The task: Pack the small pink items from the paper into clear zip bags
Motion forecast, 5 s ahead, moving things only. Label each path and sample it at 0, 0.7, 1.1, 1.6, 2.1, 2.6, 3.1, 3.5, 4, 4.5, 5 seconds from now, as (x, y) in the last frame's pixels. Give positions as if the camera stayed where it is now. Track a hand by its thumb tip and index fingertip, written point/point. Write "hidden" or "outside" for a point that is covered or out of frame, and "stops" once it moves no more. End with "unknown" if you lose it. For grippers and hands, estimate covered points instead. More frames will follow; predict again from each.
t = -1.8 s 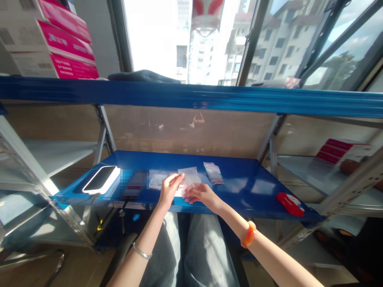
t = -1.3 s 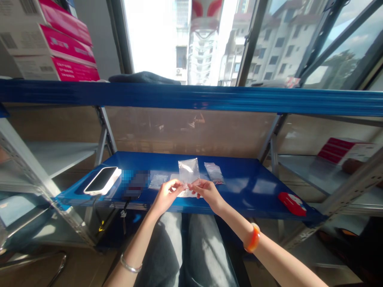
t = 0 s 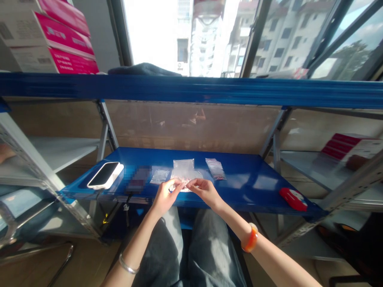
clear zip bag: (184, 171) (179, 174) (174, 174) (161, 174) stops
clear zip bag: hidden hidden hidden hidden hidden hidden (217, 169) (202, 177) (194, 187) (194, 199) (190, 203)
left hand: (184, 184)/(185, 187) (176, 184)/(177, 191) (170, 182)/(170, 184) (157, 175)/(155, 175) (155, 181)/(156, 180) (157, 177)/(159, 170) (187, 180)/(190, 174) (194, 175)/(193, 171) (191, 185)/(193, 182) (198, 193)/(196, 200) (191, 191)/(190, 202)
right hand: (187, 185)/(187, 188) (183, 185)/(182, 189) (177, 183)/(176, 188) (166, 180)/(168, 170) (163, 187)/(160, 189) (199, 170)/(195, 166) (219, 172)/(218, 173) (211, 173)/(207, 176) (196, 179)/(193, 187) (193, 190)/(195, 198) (193, 189)/(194, 201)

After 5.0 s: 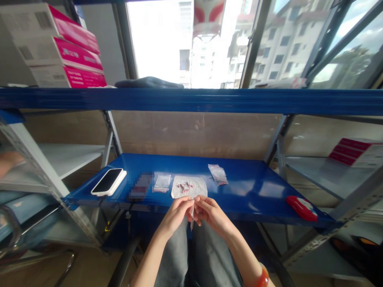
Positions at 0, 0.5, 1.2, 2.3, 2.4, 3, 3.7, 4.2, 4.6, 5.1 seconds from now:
clear zip bag: (193, 212) (194, 211) (197, 194) (198, 194) (198, 190) (194, 193) (207, 188) (208, 191) (209, 191) (218, 192)
left hand: (194, 199)/(193, 211) (196, 197)/(192, 209) (191, 200)/(199, 191) (186, 195)/(195, 192) (179, 190)/(184, 188) unknown
right hand: (195, 197)/(197, 209) (194, 198)/(198, 210) (195, 197)/(199, 205) (201, 189)/(198, 190) (196, 190)/(200, 183) (186, 202)/(205, 178) (197, 191)/(216, 183) (198, 193)/(216, 184) (198, 193)/(217, 185) (209, 188)/(212, 187)

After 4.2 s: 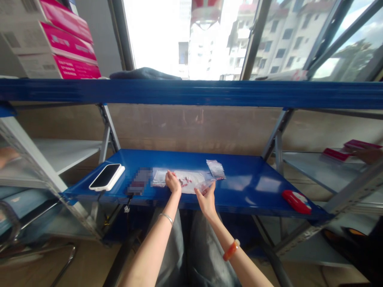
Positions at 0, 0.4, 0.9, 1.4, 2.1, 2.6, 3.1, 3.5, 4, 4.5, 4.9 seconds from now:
clear zip bag: (206, 186) (206, 185) (216, 186) (194, 187) (194, 181) (193, 175) (194, 177) (191, 177) (188, 176) (173, 171) (161, 176)
left hand: (167, 170)/(174, 175) (167, 169)/(177, 173) (170, 168)/(178, 172) (190, 175)/(190, 176) (191, 189)/(190, 193) (187, 186)/(186, 189) (185, 186)/(186, 190) (188, 188)/(187, 191) (185, 188)/(186, 190) (171, 179)/(171, 181) (158, 179)/(156, 178)
right hand: (196, 187)/(214, 179) (196, 188)/(214, 180) (207, 183)/(210, 182) (191, 189)/(188, 189) (197, 180)/(195, 180) (198, 187)/(199, 192) (196, 189)/(196, 192) (194, 187)/(193, 191) (187, 188)/(187, 191) (177, 181)/(175, 184) (170, 179)/(169, 182)

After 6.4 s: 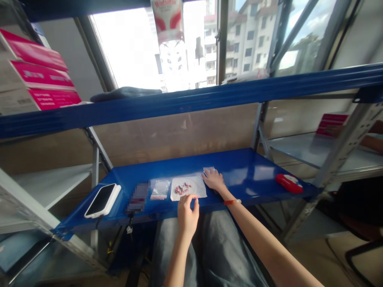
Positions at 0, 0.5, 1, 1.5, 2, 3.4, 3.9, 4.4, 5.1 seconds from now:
clear zip bag: (209, 174) (212, 176) (215, 185) (191, 212) (195, 213) (190, 210) (191, 207) stops
left hand: (196, 200)/(199, 199) (192, 203)/(194, 202) (206, 204)/(206, 200) (188, 203)/(189, 206) (195, 209)/(191, 217) (184, 207)/(189, 206) (188, 210)/(193, 198) (190, 207)/(192, 206) (181, 209)/(188, 201)
right hand: (203, 174)/(205, 168) (213, 174)/(215, 176) (206, 176)/(207, 189) (198, 205)/(200, 210) (194, 209)/(196, 217) unknown

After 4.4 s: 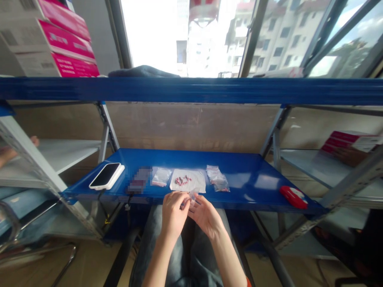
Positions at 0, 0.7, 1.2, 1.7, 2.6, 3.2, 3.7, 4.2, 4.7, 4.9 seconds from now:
clear zip bag: (191, 199) (190, 200) (195, 199) (201, 194) (223, 189) (224, 191) (202, 206) (191, 196) (195, 185) (195, 186)
left hand: (188, 199)/(191, 199) (179, 199)/(186, 194) (174, 200)/(170, 207) (186, 199)/(181, 210) (205, 183)/(202, 185) (202, 176)/(202, 173) (199, 192)/(200, 193) (181, 187)/(184, 188) (189, 197)/(188, 199) (187, 196)/(188, 199)
right hand: (195, 195)/(193, 196) (178, 211)/(202, 187) (185, 208)/(207, 184) (193, 206)/(206, 183) (217, 193)/(224, 182) (219, 195)/(221, 184) (201, 201)/(196, 194) (196, 204)/(194, 204) (202, 199)/(200, 199) (202, 198)/(199, 199)

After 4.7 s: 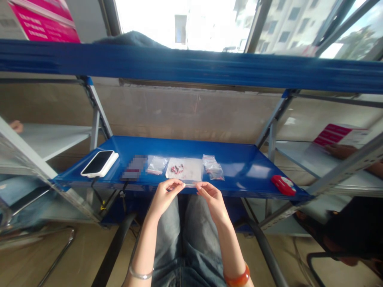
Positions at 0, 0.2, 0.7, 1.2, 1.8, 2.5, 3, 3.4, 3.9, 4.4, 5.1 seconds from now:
clear zip bag: (191, 173) (191, 173) (191, 171) (191, 172) (183, 171) (160, 160) (158, 163) stops
clear zip bag: hidden hidden hidden hidden hidden hidden hidden (214, 171) (213, 167) (186, 169) (178, 181)
left hand: (184, 184)/(184, 186) (183, 183)/(183, 186) (185, 185)/(186, 187) (186, 186)/(188, 189) (183, 182)/(183, 185) (157, 166)/(154, 161) (155, 169)/(156, 165) (155, 166)/(159, 162) (189, 170)/(190, 165) (181, 173)/(181, 170) (178, 180)/(177, 185)
right hand: (198, 186)/(196, 186) (197, 186)/(195, 186) (196, 186)/(194, 187) (193, 187)/(193, 189) (187, 184)/(184, 185) (165, 167)/(165, 169) (164, 168)/(162, 168) (221, 164)/(223, 159) (220, 165)/(219, 164) (188, 168)/(190, 176) (180, 176)/(178, 184)

